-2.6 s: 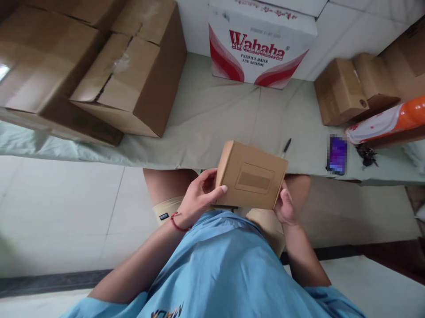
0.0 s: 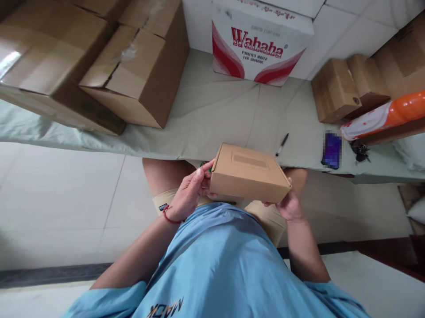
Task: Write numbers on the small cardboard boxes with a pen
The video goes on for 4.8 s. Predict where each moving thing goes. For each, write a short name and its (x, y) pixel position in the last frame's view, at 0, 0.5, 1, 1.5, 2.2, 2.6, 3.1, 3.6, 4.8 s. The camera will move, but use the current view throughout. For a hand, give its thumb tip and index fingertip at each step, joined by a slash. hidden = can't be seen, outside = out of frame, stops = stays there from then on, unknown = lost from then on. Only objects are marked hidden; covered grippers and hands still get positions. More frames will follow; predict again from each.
flat brown cardboard box: (250, 173) (244, 178) (253, 174) (241, 164) (241, 142) stops
pen with black grip: (282, 145) (282, 145) (282, 145) (282, 145) (282, 145) (285, 140) (284, 123) (277, 129) (283, 130)
left hand: (204, 169)/(216, 161) (202, 174)/(212, 162) (206, 177)/(213, 163) (218, 162)/(216, 166) (240, 148)/(245, 146) (250, 153)/(255, 143) (252, 149)/(255, 139) stops
right hand: (288, 178)/(268, 174) (288, 179)/(267, 186) (298, 179)/(275, 193) (265, 170)/(262, 162) (289, 148)/(284, 139) (289, 146)/(290, 145) (268, 122)/(270, 120) (266, 127)/(264, 132) (274, 126)/(270, 132)

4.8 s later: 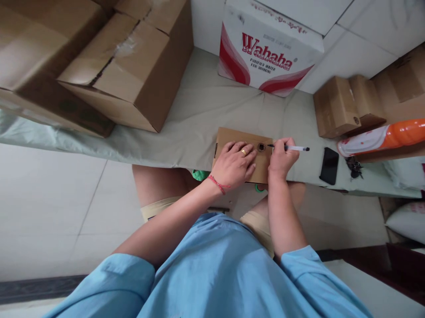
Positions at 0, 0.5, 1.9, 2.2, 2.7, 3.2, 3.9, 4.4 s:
pen with black grip: (290, 148) (282, 146) (286, 147) (282, 148) (282, 147) (297, 151) (284, 158) (284, 158)
right hand: (279, 141)/(275, 146) (271, 140)/(268, 145) (274, 143)/(272, 148) (270, 144)/(267, 149) (271, 143)/(269, 149) (289, 146)/(288, 142) (325, 164)/(347, 167) (315, 167)/(335, 171)

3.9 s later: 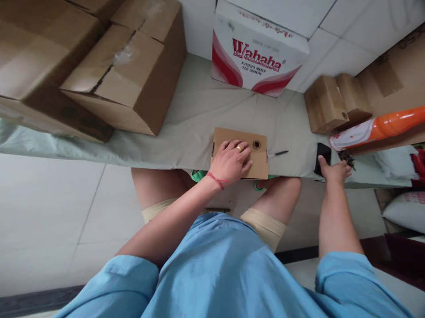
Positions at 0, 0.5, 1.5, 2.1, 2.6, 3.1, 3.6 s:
flat brown cardboard box: (240, 154) (241, 153) (240, 152) (243, 154) (242, 153) (242, 153) (317, 91)
black smartphone: (323, 159) (320, 162) (260, 164) (285, 158) (311, 162) (329, 164) (328, 165)
left hand: (251, 160)/(251, 154) (251, 161)/(252, 154) (245, 156)/(251, 150) (240, 156)/(247, 154) (234, 156)/(244, 157) (233, 158)/(242, 159) (185, 167)/(186, 169)
right hand: (320, 158)/(341, 161) (310, 162)/(329, 165) (249, 174)/(270, 160) (271, 163)/(292, 159) unknown

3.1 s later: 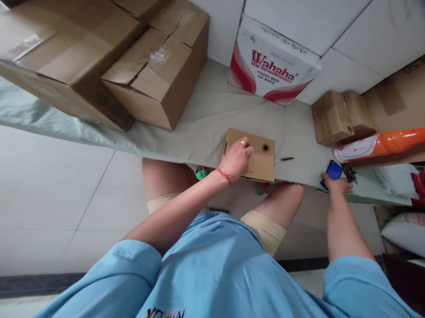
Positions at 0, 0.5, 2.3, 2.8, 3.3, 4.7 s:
flat brown cardboard box: (249, 155) (327, 108) stops
taped brown cardboard box: (150, 78) (150, 78) (150, 78) (150, 75) (178, 114) (249, 175)
left hand: (241, 158)/(250, 161) (197, 161)/(199, 164) (162, 168)/(148, 163) (176, 117)/(128, 78) (163, 139)/(124, 114) (212, 179)/(211, 165)
right hand: (322, 171)/(333, 171) (257, 187)/(263, 174) (286, 130)/(300, 117) (256, 154)/(261, 146) (260, 154)/(261, 151) (287, 187)/(269, 181)

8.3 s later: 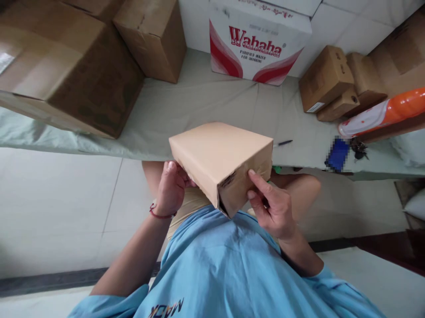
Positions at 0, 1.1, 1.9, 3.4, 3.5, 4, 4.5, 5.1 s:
taped brown cardboard box: (222, 163) (225, 116) (238, 118) (245, 118) stops
pen with black grip: (284, 143) (284, 143) (278, 145) (273, 179) (271, 178) stops
left hand: (174, 161)/(185, 162) (225, 162)/(206, 117) (236, 152)/(240, 130) (247, 146)/(248, 135) stops
right hand: (250, 194)/(246, 170) (242, 164)/(238, 152) (288, 150)/(287, 140) (259, 163)/(259, 159) (258, 163)/(258, 158) stops

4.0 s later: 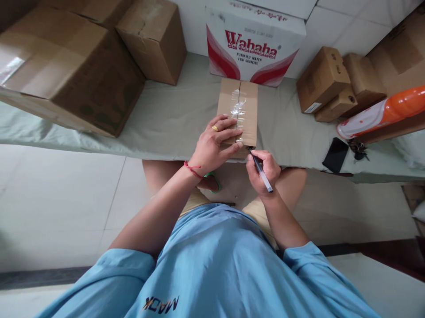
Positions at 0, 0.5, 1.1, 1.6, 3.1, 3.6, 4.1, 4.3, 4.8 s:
taped brown cardboard box: (238, 117) (238, 116) (238, 116) (237, 115) (236, 114) (236, 115) (237, 115) (238, 111) (243, 104)
pen with black grip: (261, 172) (260, 173) (262, 173) (258, 172) (279, 139) stops
black smartphone: (335, 155) (335, 155) (335, 155) (335, 155) (335, 152) (333, 156) (325, 163) (301, 169) (271, 161)
left hand: (240, 144)/(242, 133) (240, 144)/(242, 133) (240, 145)/(241, 133) (241, 145)/(241, 133) (240, 144)/(241, 133) (240, 144)/(241, 133) (239, 144)/(242, 132) (241, 136)/(244, 127) (247, 124)/(249, 116)
right hand: (249, 158)/(249, 154) (248, 159)/(247, 155) (249, 159)/(249, 156) (249, 159)/(249, 156) (317, 157)/(341, 162) (320, 161)/(339, 165) (307, 171)/(325, 167) (284, 182)/(308, 170) (251, 177)/(280, 158)

